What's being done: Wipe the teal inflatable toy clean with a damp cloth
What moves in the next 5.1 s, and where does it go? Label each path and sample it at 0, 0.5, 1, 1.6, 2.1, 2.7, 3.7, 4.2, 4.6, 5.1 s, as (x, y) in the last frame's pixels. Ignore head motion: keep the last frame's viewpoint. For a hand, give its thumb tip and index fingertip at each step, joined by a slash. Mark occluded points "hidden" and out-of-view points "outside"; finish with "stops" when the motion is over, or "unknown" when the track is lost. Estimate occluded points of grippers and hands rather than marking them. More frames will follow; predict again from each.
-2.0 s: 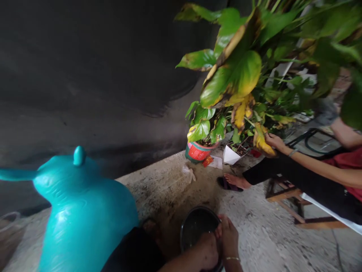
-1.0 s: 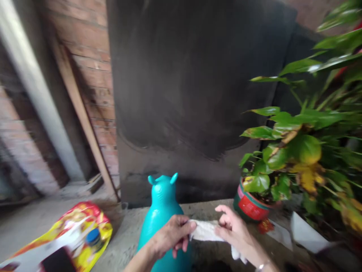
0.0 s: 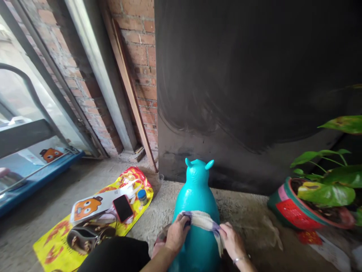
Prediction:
white cloth with purple stripes: (202, 221) (204, 226) (199, 223) (201, 223) (200, 199) (197, 214) (196, 216) (195, 205) (194, 215) (192, 200)
left hand: (186, 226)/(190, 222) (188, 229)/(189, 222) (191, 228)/(188, 220) (176, 203)/(178, 206) (174, 206)/(174, 209) (190, 222)/(187, 207) (191, 227)/(186, 212) (189, 214)/(184, 203) (190, 223)/(185, 210) (187, 203)/(181, 195)
right hand: (220, 228)/(218, 231) (217, 225)/(215, 220) (211, 223)/(210, 225) (224, 215)/(220, 218) (226, 210)/(218, 206) (209, 214)/(213, 204) (200, 224)/(204, 214) (198, 217)/(202, 207) unknown

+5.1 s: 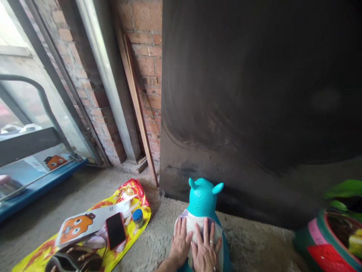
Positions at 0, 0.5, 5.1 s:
white cloth with purple stripes: (196, 230) (198, 250) (203, 247)
left hand: (189, 233)/(183, 220) (192, 255)/(186, 236) (196, 261)/(192, 240)
right hand: (195, 241)/(196, 225) (204, 263)/(206, 247) (212, 248)/(216, 234)

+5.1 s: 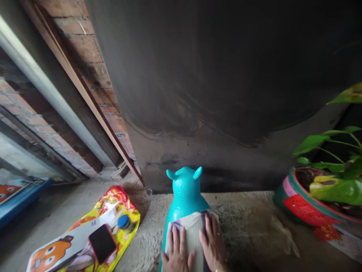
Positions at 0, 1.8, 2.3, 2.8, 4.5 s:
white cloth with purple stripes: (192, 234) (193, 265) (187, 234) (189, 249) (183, 240)
left hand: (187, 250)/(181, 231) outside/(177, 260) (180, 247)/(175, 230) (182, 269)/(174, 246) (178, 244)/(170, 232)
right hand: (201, 233)/(205, 218) outside/(209, 271) (193, 231)/(200, 217) (197, 261)/(199, 243) (183, 264)/(184, 242)

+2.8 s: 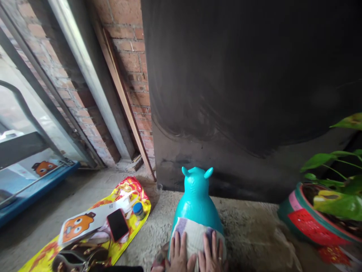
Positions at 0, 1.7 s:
white cloth with purple stripes: (196, 238) (192, 229)
left hand: (189, 253)/(183, 234) (188, 231)/(180, 221)
right hand: (203, 250)/(205, 235) (191, 249)/(192, 231)

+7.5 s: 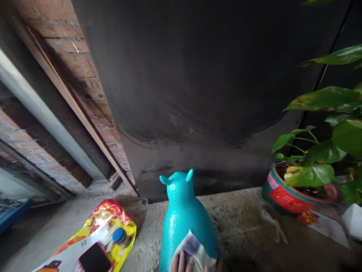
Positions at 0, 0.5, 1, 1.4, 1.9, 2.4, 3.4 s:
white cloth with purple stripes: hidden (187, 238) (188, 248) (188, 254) outside outside (189, 267)

